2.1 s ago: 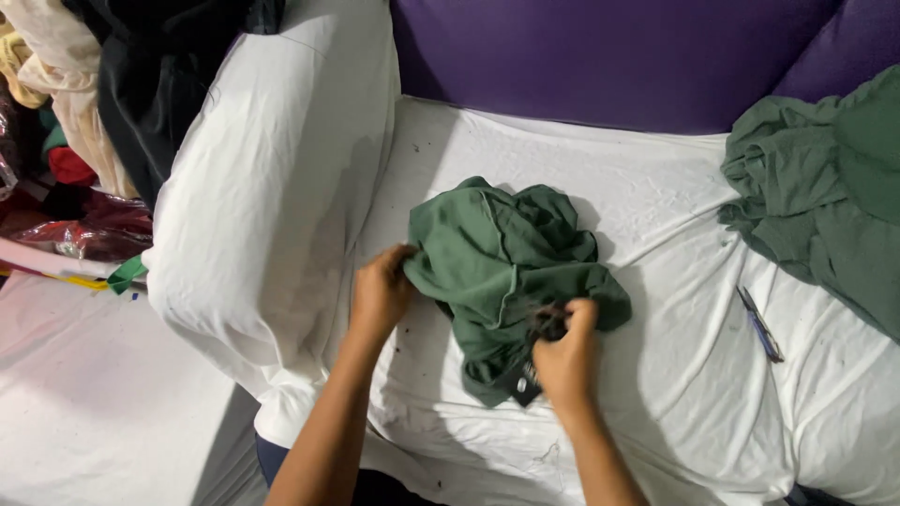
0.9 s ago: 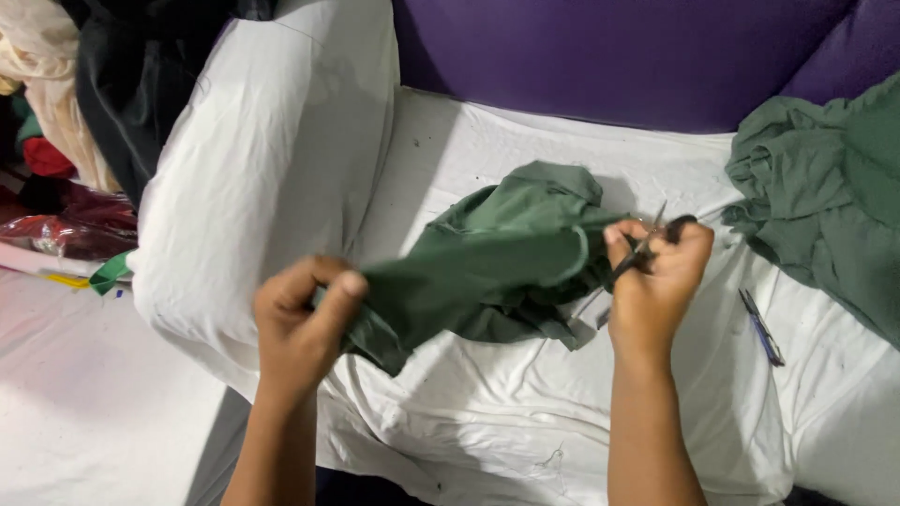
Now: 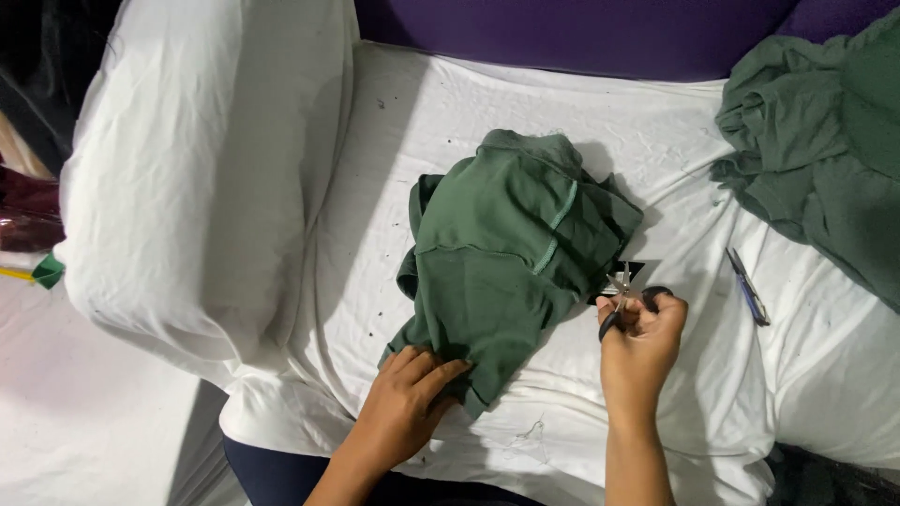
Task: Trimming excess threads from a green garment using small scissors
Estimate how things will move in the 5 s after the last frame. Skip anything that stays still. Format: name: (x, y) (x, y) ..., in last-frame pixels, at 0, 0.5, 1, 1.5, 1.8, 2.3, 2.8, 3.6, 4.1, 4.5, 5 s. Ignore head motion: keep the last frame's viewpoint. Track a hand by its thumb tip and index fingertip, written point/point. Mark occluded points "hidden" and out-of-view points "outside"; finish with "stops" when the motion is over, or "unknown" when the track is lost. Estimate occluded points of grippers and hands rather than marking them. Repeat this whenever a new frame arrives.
green polo shirt with black hang tag: (506, 253) (508, 258) (509, 255) (515, 250) (514, 250) (516, 249) (519, 241) (505, 216) stops
small black-handled scissors: (624, 297) (586, 263) (549, 279) (506, 401) (617, 416) (639, 362) (600, 352) (498, 315) (488, 321) (491, 313) (457, 270)
left hand: (457, 397)/(465, 362) (420, 396)/(453, 373) (410, 391)/(433, 379) (438, 367)/(440, 366) (394, 382)/(394, 356) (441, 366)/(446, 329) (454, 302)/(461, 294) (443, 265)/(448, 255) (445, 272)/(447, 256) (446, 274)/(445, 258) (455, 288)/(446, 263)
right hand: (606, 305)/(644, 294) (569, 262)/(605, 258) (533, 284)/(567, 272) (480, 398)/(510, 382) (598, 392)/(640, 390) (599, 369)/(636, 347) (555, 355)/(609, 315) (474, 336)/(501, 328) (469, 343)/(509, 340) (480, 334)/(513, 345) (464, 289)/(480, 277)

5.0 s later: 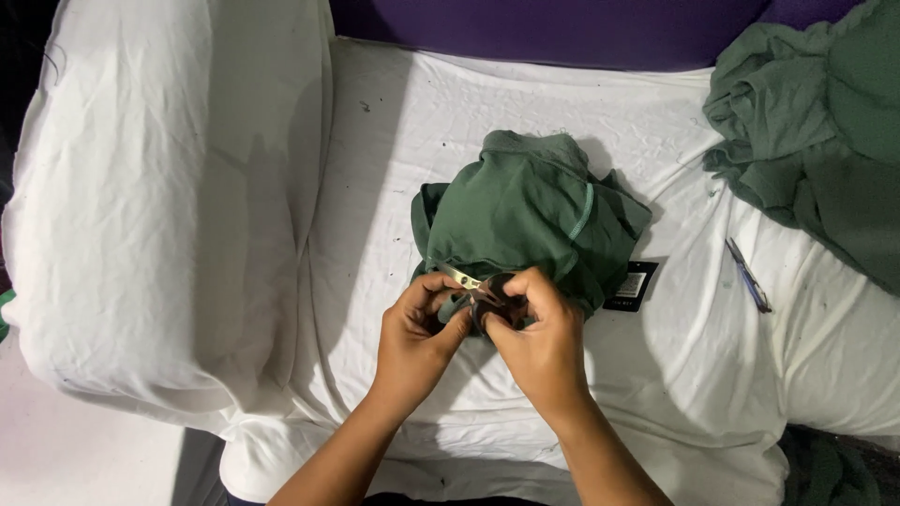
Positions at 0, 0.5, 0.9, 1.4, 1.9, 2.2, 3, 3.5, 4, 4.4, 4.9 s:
green polo shirt with black hang tag: (527, 225) (526, 226) (526, 231) (526, 227) (527, 228) (521, 231) (535, 239) (529, 264) (527, 260) (544, 255) (551, 243)
small black-handled scissors: (478, 291) (533, 280) (544, 272) (511, 297) (513, 280) (533, 299) (560, 359) (524, 448) (514, 370) (709, 386) (574, 335)
left hand: (477, 311)/(465, 285) (473, 303)/(471, 284) (466, 291)/(466, 284) (460, 288)/(461, 281) (482, 308)/(463, 283) (476, 298)/(468, 280) (517, 353)/(523, 350) (475, 297)/(457, 269) (464, 303)/(457, 276) (454, 286)/(454, 263) (471, 233)/(466, 221)
right hand: (487, 310)/(505, 298) (511, 289)/(538, 292) (521, 283)/(551, 291) (485, 306)/(511, 310) (486, 291)/(510, 294) (503, 309)/(525, 311) (528, 367)/(560, 358) (511, 461)/(540, 447) (511, 381)/(529, 368) (673, 373)/(709, 386) (544, 340)/(595, 331)

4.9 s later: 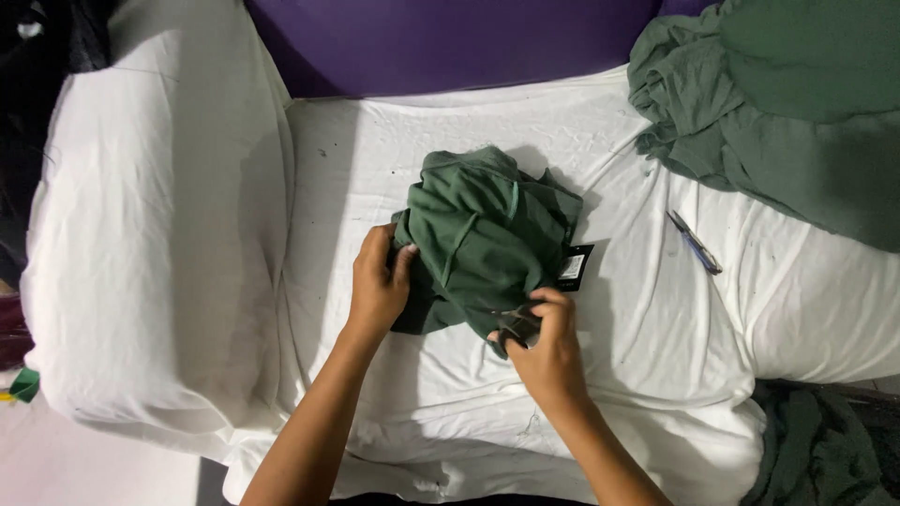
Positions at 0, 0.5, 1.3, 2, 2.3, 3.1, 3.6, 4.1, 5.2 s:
green polo shirt with black hang tag: (481, 242) (466, 268) (466, 266) (411, 104) (460, 201) (451, 228) (456, 230) (456, 235) (446, 237)
small black-handled scissors: (517, 320) (729, 226) (505, 277) outside (653, 126) (630, 258) (621, 268) (626, 277) (553, 335)
left hand: (410, 244)/(404, 234) (371, 215)/(334, 154) (387, 307)/(384, 280) (131, 48)/(101, 46) (302, 278)/(308, 245) (366, 364)/(355, 330) (449, 320)/(445, 297) (524, 280)/(526, 286) (507, 299)/(517, 297)
right hand: (495, 330)/(532, 313) (659, 212)/(709, 224) (504, 285)/(520, 274) outside (619, 160)/(649, 156) (609, 265)/(633, 265) (593, 269)/(618, 269) (600, 275)/(623, 278) (537, 349)/(581, 338)

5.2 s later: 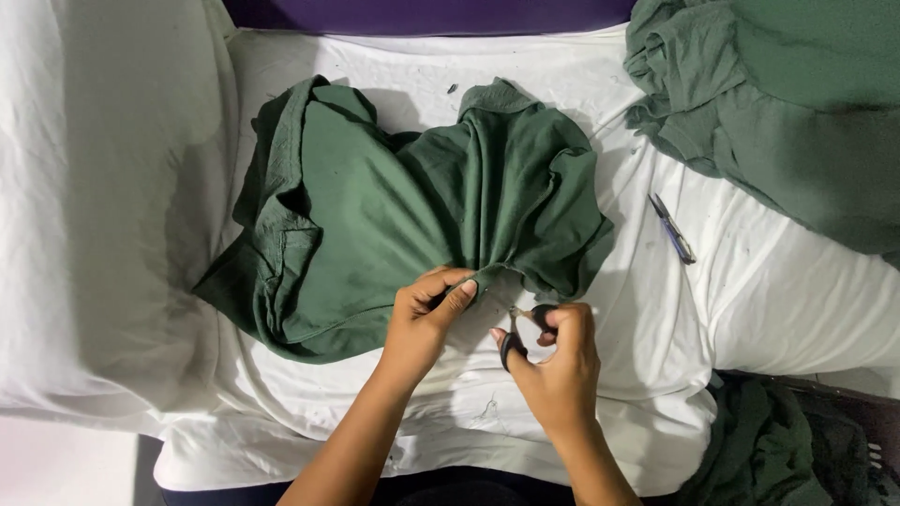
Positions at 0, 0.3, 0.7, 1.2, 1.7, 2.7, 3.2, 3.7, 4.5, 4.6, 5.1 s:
green polo shirt with black hang tag: (408, 211) (408, 211) (408, 211) (406, 211) (407, 213) (406, 212) (397, 205) (377, 198) (378, 202) (381, 203) (369, 193)
small black-handled scissors: (517, 323) (510, 324) (510, 323) (511, 323) (512, 321) (504, 320) (459, 260) (424, 282) (437, 244) (437, 244) (490, 176)
left hand: (471, 285)/(482, 282) (478, 289)/(490, 285) (478, 293)/(487, 286) (477, 291)/(488, 283) (478, 293)/(487, 284) (473, 289)/(481, 279) (412, 249)/(417, 244) (378, 235)/(386, 231) (386, 252)/(385, 245) (386, 252)/(384, 247) (342, 241)/(337, 245)
right hand: (500, 336)/(547, 329) (492, 334)/(537, 331) (495, 330)/(536, 338) (493, 333)/(540, 334) (504, 327)/(537, 340) (485, 331)/(532, 329) (432, 277)/(473, 259) (406, 313)/(433, 256) (416, 254)/(459, 250) (425, 246)/(453, 242) (465, 176)/(486, 166)

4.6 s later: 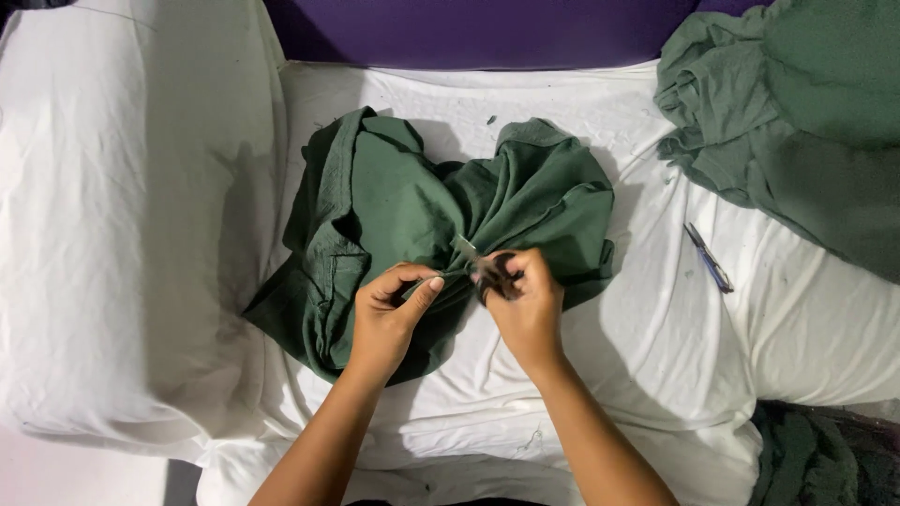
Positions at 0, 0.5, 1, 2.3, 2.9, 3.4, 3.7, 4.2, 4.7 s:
green polo shirt with black hang tag: (433, 232) (429, 224) (435, 222) (430, 217) stops
small black-handled scissors: (485, 273) (548, 209) (546, 229) (525, 253) (468, 289) (467, 281) (470, 280) (514, 237) (575, 207)
left hand: (440, 281)/(438, 276) (398, 270)/(396, 274) (409, 286)/(408, 297) (437, 269)/(445, 265) (425, 255)/(437, 248) (424, 259)/(433, 248) (425, 258)/(432, 247) (440, 295)/(432, 282) (405, 280)/(394, 278)
right hand: (473, 274)/(502, 271) (522, 208)/(546, 199) (506, 233)/(532, 231) (487, 255)/(515, 248) (480, 285)/(494, 286) (479, 280)/(493, 288) (476, 281)/(491, 287) (480, 238)/(508, 240) (538, 196)/(563, 205)

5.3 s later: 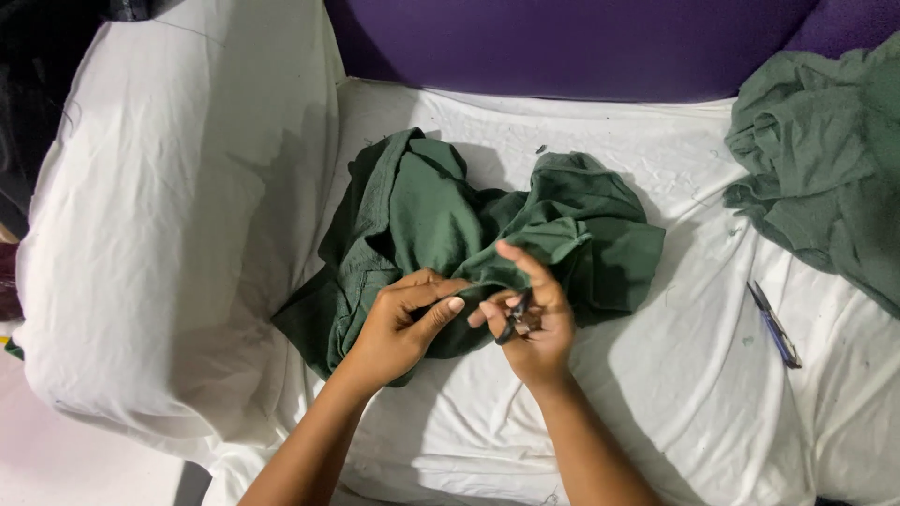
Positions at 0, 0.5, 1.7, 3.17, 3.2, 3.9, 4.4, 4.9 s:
small black-handled scissors: (516, 318) (580, 277) (581, 284) (577, 266) (580, 265) (635, 244) (603, 254) (511, 323)
left hand: (463, 299)/(474, 281) (438, 293)/(446, 279) (450, 296)/(445, 288) (432, 285)/(421, 269) (424, 282)/(412, 261) (418, 300)/(421, 282) (394, 259)/(408, 267) (383, 259)/(387, 253)
right hand: (484, 302)/(506, 283) (547, 262)/(569, 268) (540, 267)/(569, 282) (533, 260)/(548, 270) (538, 258)/(553, 269) (589, 237)/(597, 251) (562, 239)/(575, 250) (463, 329)/(507, 289)

